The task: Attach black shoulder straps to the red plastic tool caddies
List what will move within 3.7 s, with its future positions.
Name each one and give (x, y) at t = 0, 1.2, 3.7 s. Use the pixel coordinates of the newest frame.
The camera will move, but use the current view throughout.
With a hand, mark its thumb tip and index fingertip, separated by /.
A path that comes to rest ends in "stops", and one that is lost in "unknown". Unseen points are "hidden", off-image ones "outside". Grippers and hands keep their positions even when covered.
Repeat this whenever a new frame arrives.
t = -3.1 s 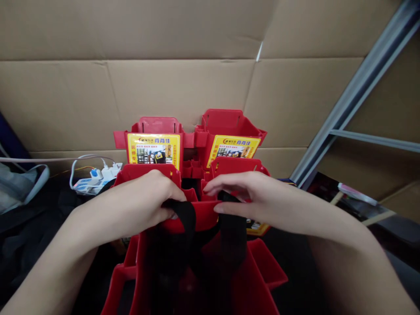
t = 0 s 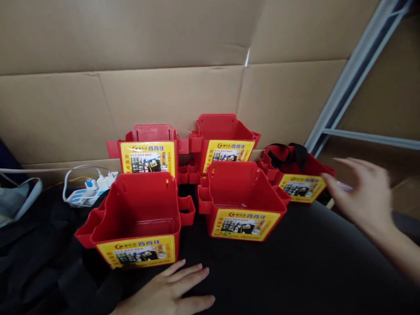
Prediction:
left hand: (188, 312)/(213, 295) outside/(204, 277) (76, 203)/(82, 215)
right hand: (325, 177)/(332, 163) (206, 296)/(188, 256) (306, 114)/(319, 121)

